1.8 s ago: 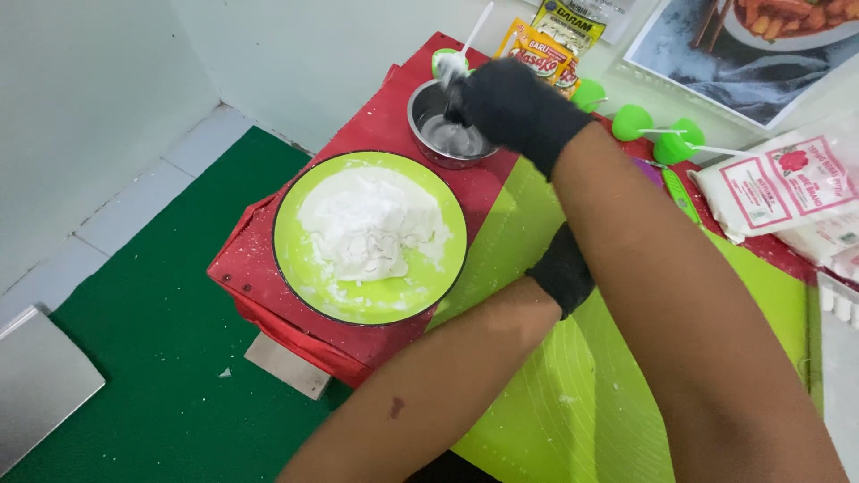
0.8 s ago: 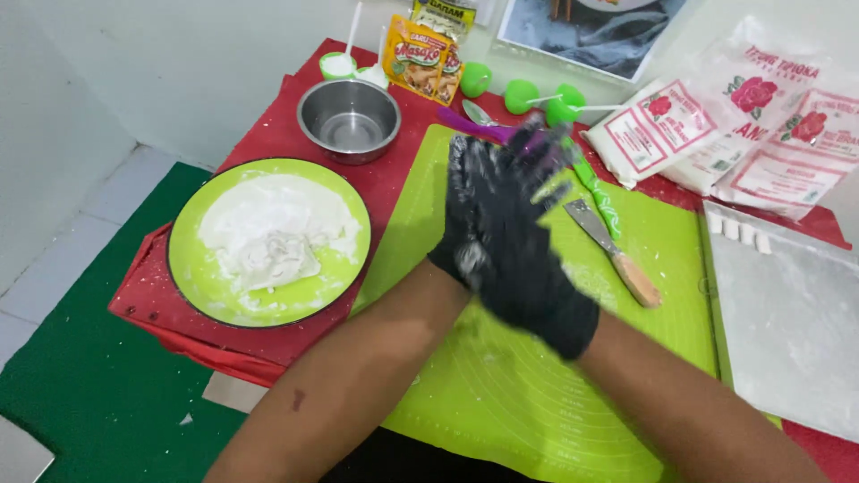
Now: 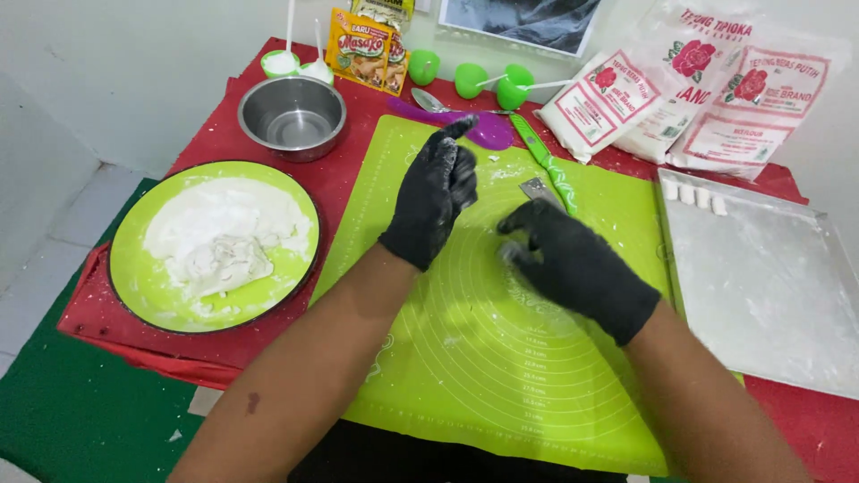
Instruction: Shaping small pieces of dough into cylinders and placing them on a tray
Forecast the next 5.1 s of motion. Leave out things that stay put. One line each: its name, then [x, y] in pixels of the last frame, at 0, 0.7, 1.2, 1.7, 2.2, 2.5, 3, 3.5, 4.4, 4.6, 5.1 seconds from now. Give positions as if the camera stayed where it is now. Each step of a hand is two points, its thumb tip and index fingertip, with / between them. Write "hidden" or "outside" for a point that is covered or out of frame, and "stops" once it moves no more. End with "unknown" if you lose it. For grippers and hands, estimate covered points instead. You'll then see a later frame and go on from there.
small white dough piece: hidden hidden hidden hidden [469, 226] [481, 221] [503, 211] [528, 209] [447, 125] [436, 121] [430, 133]
metal scraper with wooden handle: [540, 192] [540, 192] [540, 192] [540, 192] [540, 192] [540, 192] [540, 192] [556, 208] [572, 225] [572, 222] [554, 394]
left hand: [456, 138]/[476, 122] [437, 131]/[489, 121] [396, 128]/[442, 109] [462, 162]/[500, 152] [412, 133]/[471, 108] [457, 164]/[498, 139] [481, 143]/[511, 140] [532, 215]/[526, 180] [440, 123]/[441, 104] [445, 131]/[433, 103] [435, 133]/[435, 124]
right hand: [498, 249]/[502, 226] [479, 189]/[480, 147] [437, 232]/[422, 183] [496, 168]/[462, 101] [452, 245]/[472, 199] [478, 168]/[506, 122] [489, 232]/[501, 191] [526, 221]/[537, 191] [567, 253]/[580, 225] [582, 233]/[569, 203] [596, 464]/[567, 399]

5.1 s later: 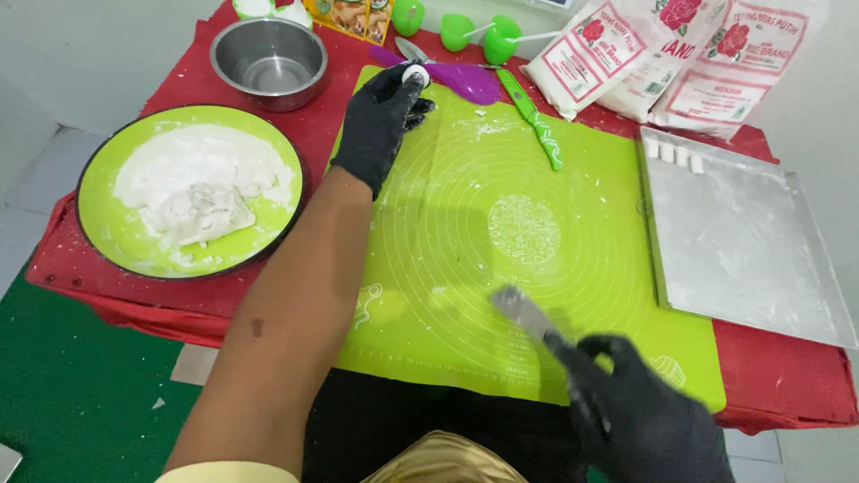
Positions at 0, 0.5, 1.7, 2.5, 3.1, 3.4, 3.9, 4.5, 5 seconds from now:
metal scraper with wooden handle: [540, 327] [501, 281] [469, 326] [458, 149] [481, 274] [470, 179] [530, 188] [526, 192] [539, 224]
left hand: [421, 76]/[420, 68] [423, 83]/[420, 66] [415, 83]/[412, 66] [434, 77]/[433, 52] [428, 86]/[427, 73] [427, 84]/[424, 68] [426, 86]/[425, 66] [426, 88]/[426, 69] [431, 90]/[431, 71]
right hand: [576, 396]/[550, 339] [518, 340]/[505, 287] [495, 356]/[517, 321] [471, 176]/[466, 159] [508, 334]/[482, 286] [485, 225]/[471, 187] [565, 234]/[545, 197] [558, 221]/[543, 200] [570, 272]/[558, 236]

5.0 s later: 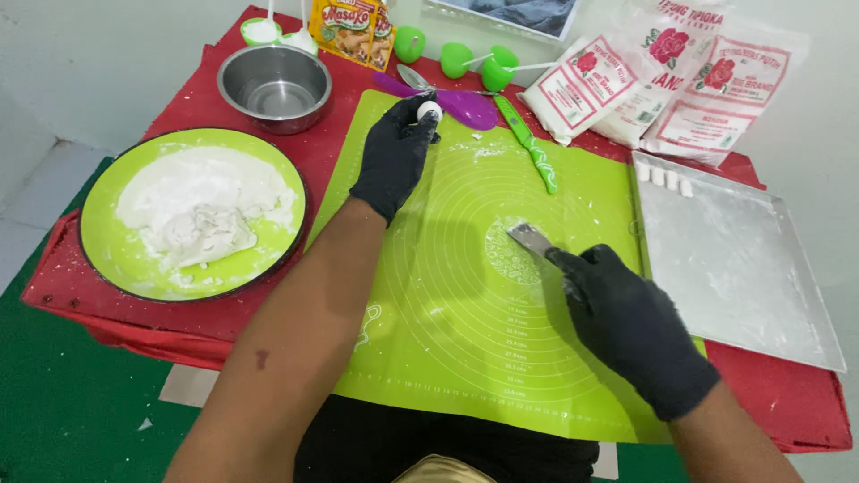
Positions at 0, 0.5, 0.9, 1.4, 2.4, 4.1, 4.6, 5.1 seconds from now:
small white dough piece: [429, 113] [429, 111] [428, 110] [430, 112] [435, 110] hidden [510, 186] [548, 157]
metal scraper with wooden handle: [540, 246] [500, 168] [528, 251] [492, 178] [535, 156] [579, 182] stops
left hand: [433, 114]/[434, 96] [436, 113]/[431, 94] [436, 111]/[431, 96] [437, 111]/[432, 93] [447, 118]/[432, 85] [448, 113]/[492, 109] [482, 114]/[503, 98] [491, 101]/[527, 90]
right hand: [570, 293]/[558, 257] [523, 195]/[516, 182] [557, 292]/[551, 271] [512, 208]/[505, 188] [553, 183]/[551, 157] [510, 155]/[504, 112] [497, 187]/[508, 164] [539, 158]/[539, 129]

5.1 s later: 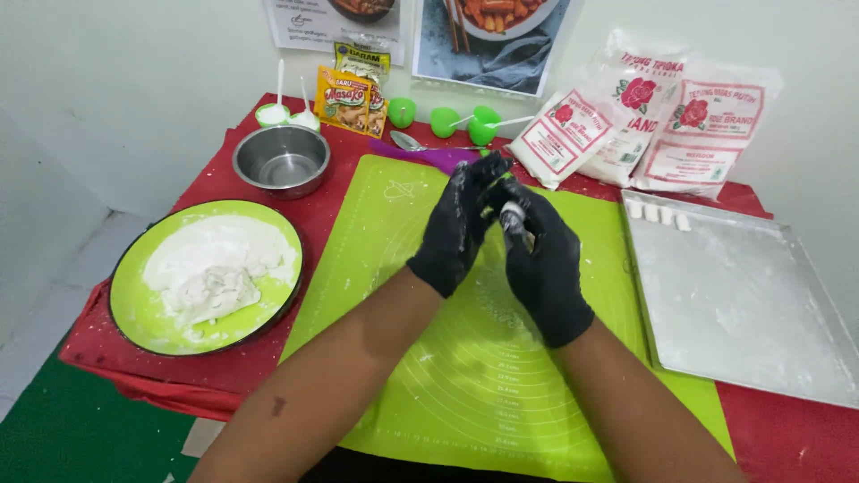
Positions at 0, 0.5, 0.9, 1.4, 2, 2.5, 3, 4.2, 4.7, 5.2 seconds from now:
small white dough piece: [513, 212] [493, 224] [477, 235] [516, 204] hidden hidden [493, 234] [505, 213] [504, 219] [506, 221]
left hand: [464, 163]/[498, 151] [478, 188]/[510, 177] [451, 159]/[494, 149] [512, 208]/[514, 184] [466, 180]/[521, 183] [425, 166]/[458, 151] [481, 174]/[519, 184] [511, 226]/[508, 203] [501, 221]/[498, 204] [498, 210]/[501, 210]
right hand: [504, 213]/[502, 187] [490, 211]/[495, 177] [457, 252]/[476, 215] [506, 215]/[524, 180] [448, 257]/[446, 212] [449, 246]/[442, 211] [468, 243]/[494, 210] [491, 221]/[515, 186] [488, 238]/[502, 199] [491, 238]/[509, 194]

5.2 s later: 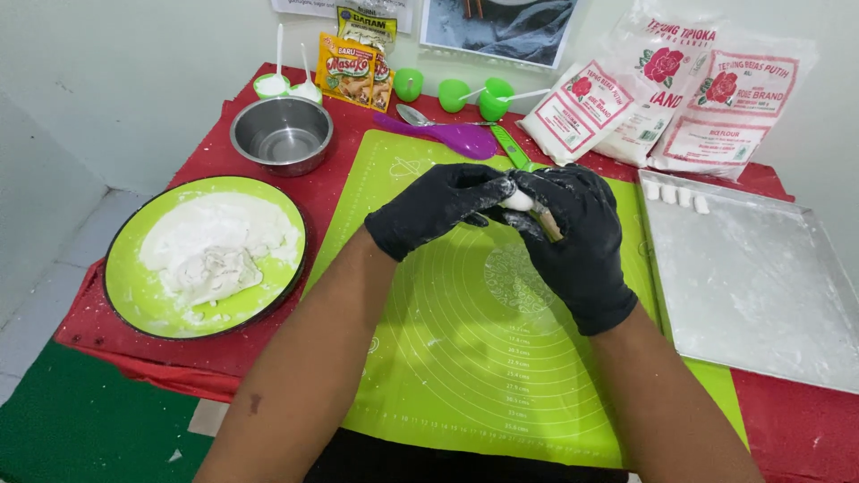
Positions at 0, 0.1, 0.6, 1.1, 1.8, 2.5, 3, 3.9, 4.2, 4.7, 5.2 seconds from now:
small white dough piece: [517, 200] [513, 202] [511, 204] [512, 204] [509, 210] [504, 206] [507, 212] [508, 207] [511, 202] [507, 202] [490, 250]
left hand: [509, 188]/[512, 188] [510, 196]/[513, 189] [511, 206]/[510, 201] [508, 197]/[508, 199] [515, 217]/[513, 204] [506, 211]/[502, 205] [511, 202]/[507, 206] [505, 200]/[507, 202] [502, 202]/[504, 200] [506, 206]/[506, 201] [468, 172]/[460, 177]
right hand: [501, 217]/[521, 170] [502, 216]/[519, 169] [493, 219]/[509, 181] [489, 224]/[514, 178] [497, 215]/[505, 184] [495, 219]/[505, 183] [490, 219]/[507, 181] [496, 218]/[505, 175] [503, 213]/[517, 186] [501, 223]/[513, 177] [487, 261]/[481, 235]

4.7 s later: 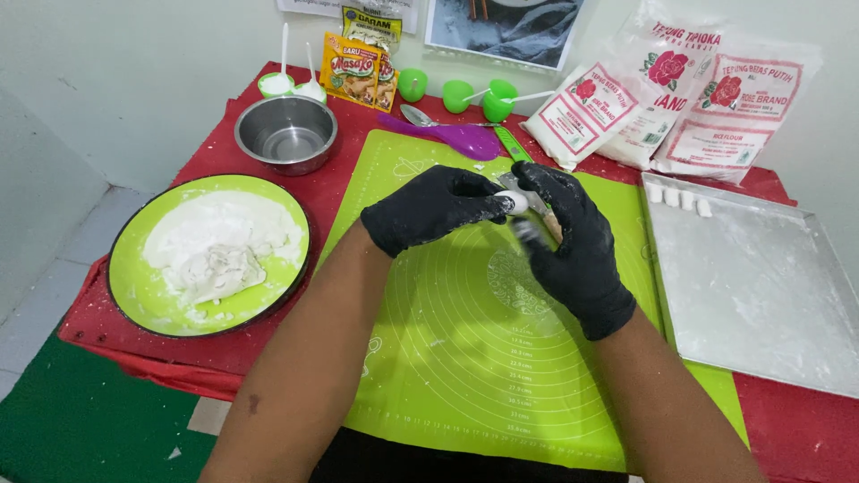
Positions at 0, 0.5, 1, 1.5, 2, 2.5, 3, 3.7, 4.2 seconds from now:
small white dough piece: [511, 203] [494, 251] [488, 257] [483, 266] [506, 276] [490, 252] [486, 252] [519, 290] hidden
left hand: [510, 207]/[510, 202] [472, 172]/[464, 177] [467, 193]/[458, 193] [465, 196]/[457, 195] [466, 198]/[459, 196] [465, 195]/[458, 195] [465, 197]/[458, 195] [468, 198]/[455, 197] [436, 142]/[439, 135]
right hand: [505, 224]/[518, 178] [490, 262]/[485, 236] [486, 268]/[476, 249] [510, 281]/[481, 258] [504, 291]/[494, 261] [518, 248]/[490, 219] [490, 262]/[478, 239] [547, 350]/[536, 299] [452, 281]/[437, 225]

